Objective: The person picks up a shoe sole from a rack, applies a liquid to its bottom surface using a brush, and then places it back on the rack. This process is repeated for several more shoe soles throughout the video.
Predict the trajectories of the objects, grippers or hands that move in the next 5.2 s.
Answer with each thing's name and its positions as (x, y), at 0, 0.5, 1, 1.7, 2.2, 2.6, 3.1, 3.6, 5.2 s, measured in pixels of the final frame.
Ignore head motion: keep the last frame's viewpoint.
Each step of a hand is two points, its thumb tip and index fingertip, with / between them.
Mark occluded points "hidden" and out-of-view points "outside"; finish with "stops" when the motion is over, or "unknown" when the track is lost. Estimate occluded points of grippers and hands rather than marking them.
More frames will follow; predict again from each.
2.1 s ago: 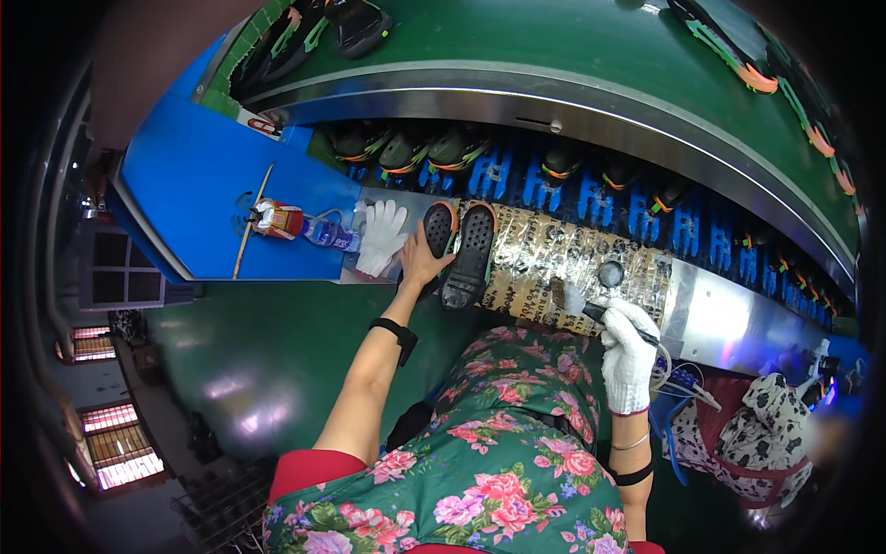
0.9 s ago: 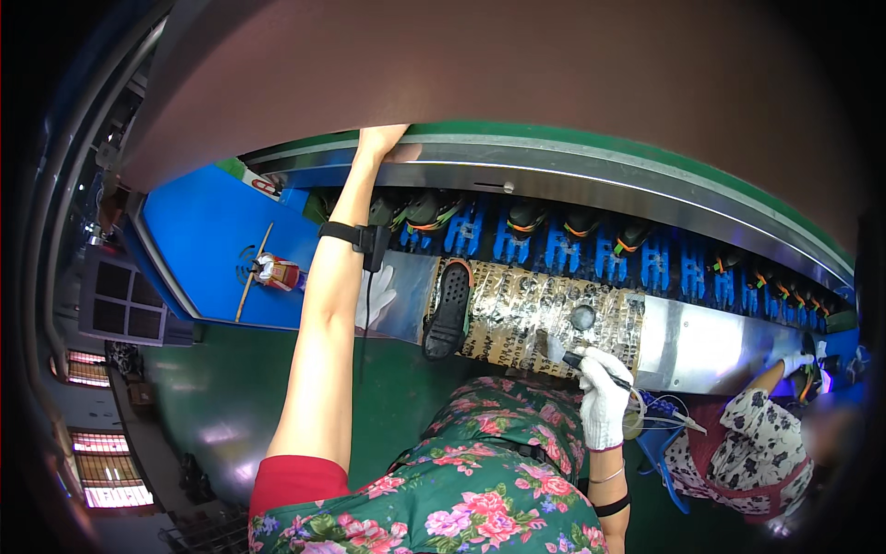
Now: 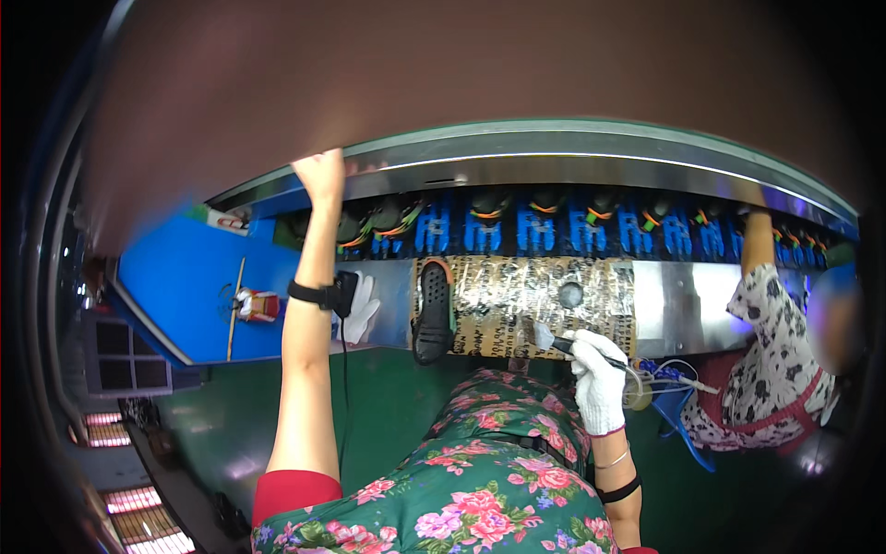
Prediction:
black shoe sole with orange and green trim: hidden hidden (498, 140) (546, 304) (548, 305) (546, 300) (520, 310) (519, 298) (495, 273)
black-handled glue brush with feed tube: (573, 348) (624, 354) (638, 334) (587, 307) (558, 303) (537, 335) (560, 323) (531, 350) (544, 376)
left hand: (346, 122)/(313, 107) (606, 82)/(586, 61) (455, 174)/(444, 145) (487, 268)/(564, 280) (489, 287)/(563, 291) (473, 291)/(556, 291) (470, 295)/(540, 299) (461, 279)/(548, 293) (424, 253)/(531, 264)
right hand: (581, 347)/(580, 334) (630, 358)/(631, 343) (647, 340)/(646, 321) (585, 320)/(592, 303) (550, 330)/(542, 312) (544, 348)/(540, 325) (538, 351)/(537, 326) (531, 372)/(522, 344) (532, 392)/(531, 376)

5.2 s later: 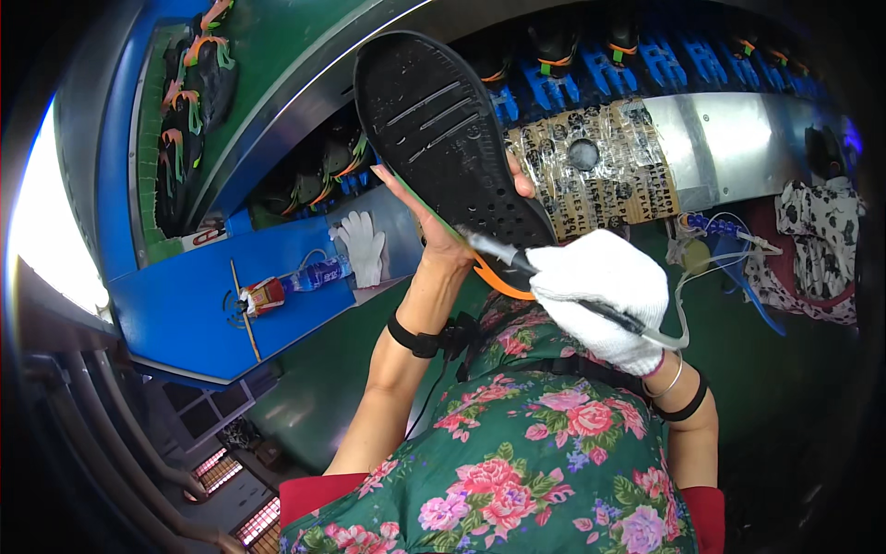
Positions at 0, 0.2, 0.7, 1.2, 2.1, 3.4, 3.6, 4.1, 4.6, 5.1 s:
black shoe sole with orange and green trim: (454, 163) (450, 160) (435, 155) (436, 146) (461, 140) (450, 147) (460, 139) (475, 132) (476, 131) (483, 128)
black-handled glue brush with feed tube: (551, 280) (542, 291) (561, 278) (566, 288) (552, 305) (567, 299) (564, 297) (565, 291) (572, 288) (577, 283)
left hand: (363, 175)/(494, 135) (357, 176)/(484, 128) (354, 175)/(481, 140) (420, 160)/(503, 151) (351, 168)/(509, 131) (432, 145)/(508, 152) (412, 148)/(508, 149) (366, 153)/(502, 126) (360, 139)/(513, 104) (367, 136)/(515, 102)
right hand: (542, 302)/(531, 286) (537, 308)/(525, 291) (554, 292)/(552, 280) (561, 301)/(558, 290) (546, 324)/(527, 310) (564, 312)/(559, 298) (563, 311)/(556, 295) (565, 304)/(558, 291) (567, 305)/(565, 294) (573, 299)/(573, 290)

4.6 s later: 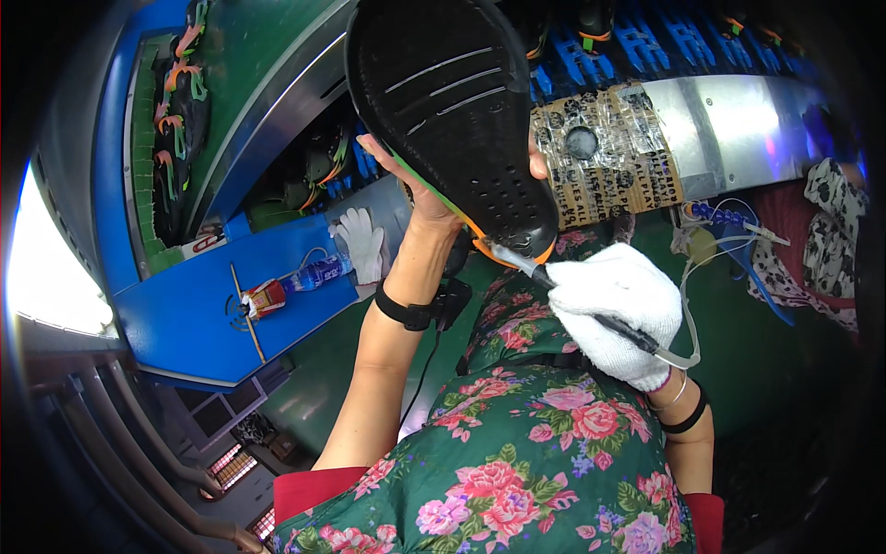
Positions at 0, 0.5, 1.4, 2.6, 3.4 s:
black shoe sole with orange and green trim: (461, 127) (468, 124) (510, 141) (524, 179) (544, 172)
black-handled glue brush with feed tube: (568, 294) (572, 289) (573, 284) (599, 196) (585, 213)
left hand: (339, 145)/(500, 96) (346, 141)/(502, 93) (371, 117)/(538, 85) (491, 167)/(540, 159) (487, 173)/(568, 165)
right hand: (563, 310)/(559, 301) (569, 304)/(567, 297) (565, 302)/(557, 290) (580, 205)/(573, 183) (585, 240)/(564, 206)

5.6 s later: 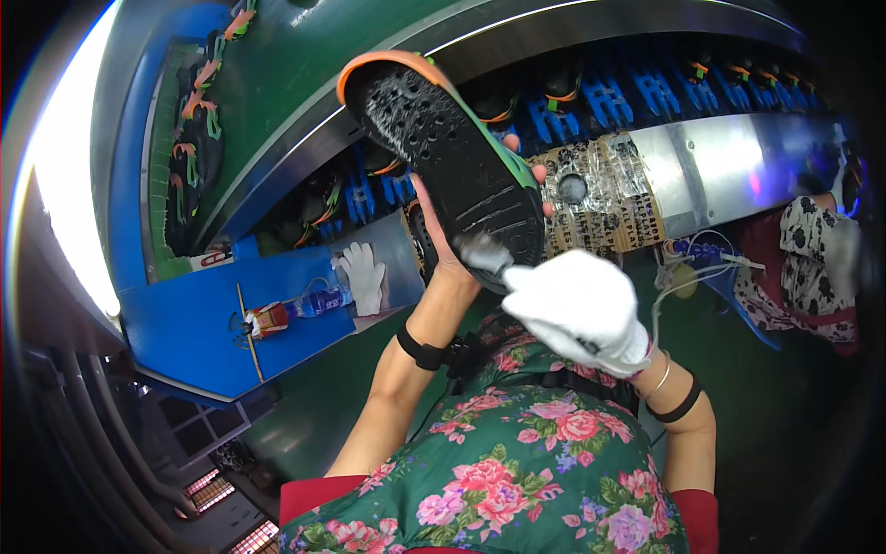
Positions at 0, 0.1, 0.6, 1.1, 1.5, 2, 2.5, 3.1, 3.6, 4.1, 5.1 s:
black shoe sole with orange and green trim: (454, 166) (461, 172) (493, 177) (534, 171) (518, 190) (486, 197) (394, 217) (262, 136) hidden hidden hidden
black-handled glue brush with feed tube: (537, 294) (531, 318) (544, 287) (521, 326) (575, 258) (545, 332) (635, 258) (592, 243) (609, 253) (662, 251) (583, 231)
left hand: (406, 173)/(485, 131) (411, 172)/(503, 137) (436, 178)/(524, 154) (461, 175)/(528, 169) (460, 182)/(526, 181) (443, 196)/(515, 190) (367, 232)/(422, 227) (223, 157)/(273, 101) (276, 108)/(312, 78) outside (422, 206)/(523, 185)
right hand: (528, 315)/(516, 299) (527, 339)/(516, 324) (540, 302)/(528, 288) (530, 351)/(499, 342) (560, 270)/(559, 252) (538, 345)/(524, 333) (641, 265)/(647, 249) (593, 245)/(589, 227) (617, 252)/(611, 237) (668, 254)/(664, 236) (570, 249)/(574, 218)

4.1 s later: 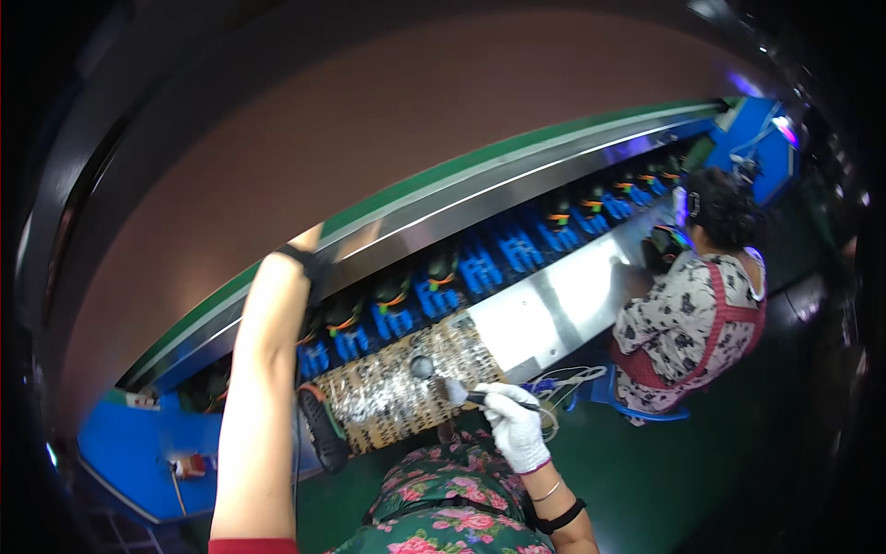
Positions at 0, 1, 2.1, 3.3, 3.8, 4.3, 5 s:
black shoe sole with orange and green trim: hidden (362, 391) (362, 394) (321, 389) (298, 378) (285, 374) (281, 366)
black-handled glue brush with feed tube: (487, 399) (367, 400) (337, 409) (361, 438) (354, 452) (370, 439) (370, 447)
left hand: (334, 184)/(332, 185) (297, 389)/(361, 372) (313, 403)/(365, 377) (274, 395)/(351, 389) (260, 388)/(331, 376) (265, 380)/(320, 370) (273, 371)/(321, 370)
right hand: (492, 400)/(487, 387) (365, 411)/(359, 393) (340, 433)/(320, 413) (363, 458)/(346, 448) (361, 461)/(340, 451) (369, 452)/(358, 442) (373, 458)/(363, 450)

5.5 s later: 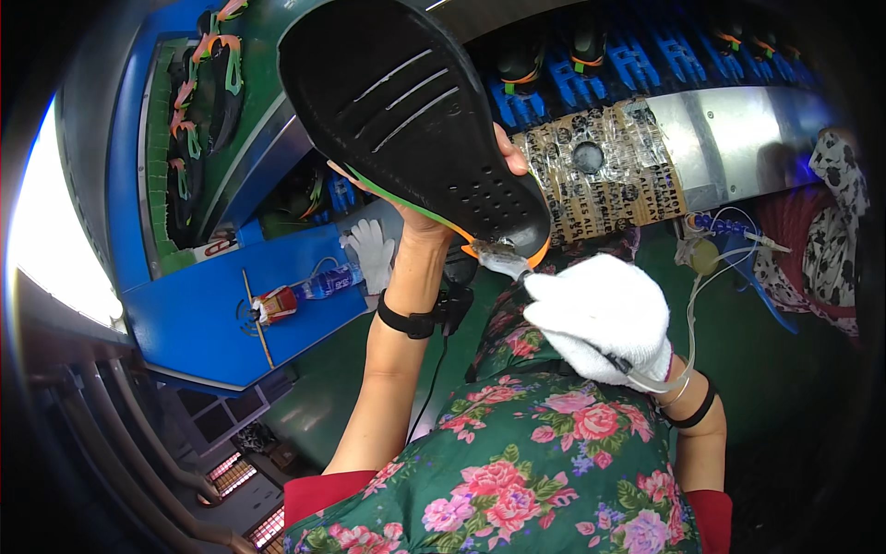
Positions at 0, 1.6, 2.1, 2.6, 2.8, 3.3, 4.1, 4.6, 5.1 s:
black shoe sole with orange and green trim: (418, 136) (452, 141) (529, 166) (535, 188) (528, 186) (537, 183) (556, 179) (526, 165) (467, 131)
black-handled glue brush with feed tube: (551, 302) (565, 295) (554, 328) (564, 318) (613, 219) (622, 246) (577, 218) (563, 218) (532, 277)
left hand: (382, 156)/(484, 139) (399, 147)/(507, 133) (415, 121)/(558, 132) (465, 123)/(562, 165) (499, 158)/(556, 167) (464, 180)/(540, 165) (504, 197)/(575, 187) (475, 174)/(564, 148) (411, 154)/(544, 111)
right hand: (549, 322)/(530, 311) (564, 310)/(558, 296) (556, 353)/(539, 335) (561, 324)/(556, 315) (607, 233)/(608, 218) (607, 253)/(604, 238) (578, 260)/(567, 220) (557, 255)/(538, 228) (544, 299)/(523, 275)

